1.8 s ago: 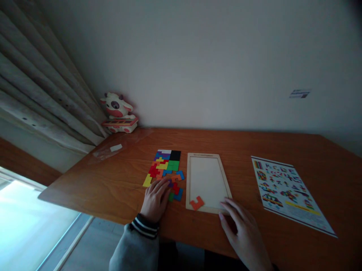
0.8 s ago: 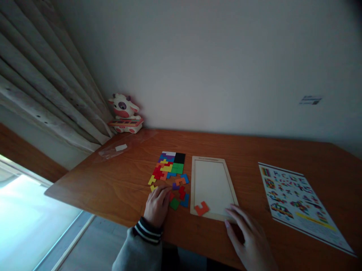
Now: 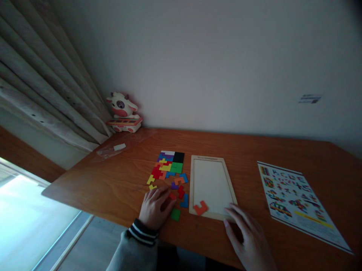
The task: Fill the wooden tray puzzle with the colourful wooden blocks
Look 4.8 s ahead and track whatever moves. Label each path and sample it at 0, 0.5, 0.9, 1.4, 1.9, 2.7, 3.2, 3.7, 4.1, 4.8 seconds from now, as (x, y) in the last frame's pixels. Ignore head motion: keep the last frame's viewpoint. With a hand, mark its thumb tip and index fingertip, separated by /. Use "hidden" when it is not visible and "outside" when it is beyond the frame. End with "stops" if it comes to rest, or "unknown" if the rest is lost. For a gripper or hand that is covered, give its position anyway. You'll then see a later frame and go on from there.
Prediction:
orange U-shaped block: (201, 209) (201, 209) (200, 208) (198, 206) (199, 206) (200, 206) (202, 202) stops
orange notched block: (171, 196) (170, 194) (180, 208) (184, 203) (202, 208) (220, 203) (226, 205) (223, 203) (220, 203) (219, 204)
left hand: (172, 201)/(172, 192) (171, 198)/(170, 188) (178, 211)/(181, 202) (183, 208)/(185, 199) (199, 221)/(201, 210) (203, 219)/(207, 213) (203, 223)/(207, 208) (204, 224)/(207, 209) (195, 212)/(199, 202) (179, 197)/(181, 186)
right hand: (226, 224)/(226, 210) (223, 225)/(220, 212) (205, 222)/(197, 208) (205, 226)/(198, 210) (209, 226)/(201, 213) (225, 214)/(224, 208) (229, 215)/(227, 206) (225, 215)/(222, 206) stops

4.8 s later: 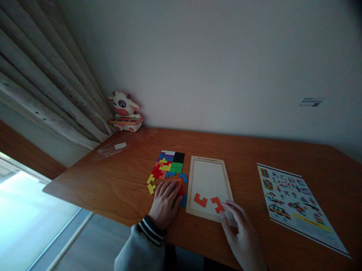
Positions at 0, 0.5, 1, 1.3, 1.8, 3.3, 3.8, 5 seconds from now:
pair of orange blocks: (174, 181) (174, 181) (171, 182) (173, 184) (174, 188) (177, 180) (180, 220) (205, 219)
left hand: (179, 196)/(181, 186) (177, 199)/(179, 187) (175, 196)/(177, 188) (174, 196)/(177, 193) (181, 192)/(174, 182) (175, 183)/(181, 184) (179, 209)/(178, 209) (200, 218)/(198, 218)
right hand: (223, 216)/(222, 204) (221, 217)/(221, 204) (221, 217)/(221, 206) (221, 218)/(221, 206) (221, 218)/(221, 206) (220, 216)/(220, 206) (219, 217)/(218, 206) (206, 226)/(204, 222)

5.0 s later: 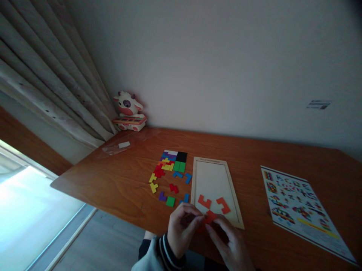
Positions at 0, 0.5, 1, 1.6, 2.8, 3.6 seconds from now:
pair of orange blocks: (207, 219) (211, 215) (209, 216) (211, 212) (220, 208) (223, 209)
left hand: (201, 218)/(199, 217) (181, 196)/(185, 184) (183, 191)/(185, 182) (180, 196)/(183, 191) (180, 198)/(182, 186) (180, 199)/(182, 188)
right hand: (207, 227)/(206, 222) (213, 220)/(211, 218) (211, 222)/(209, 218) (214, 219)/(213, 223) (223, 215)/(219, 215) (226, 214)/(222, 215)

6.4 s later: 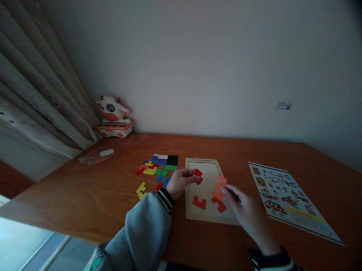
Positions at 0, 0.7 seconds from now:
pair of orange blocks: (220, 188) (205, 180)
red wooden block: (199, 176) (198, 168)
right hand: (223, 190)/(221, 188) (208, 173)/(206, 174)

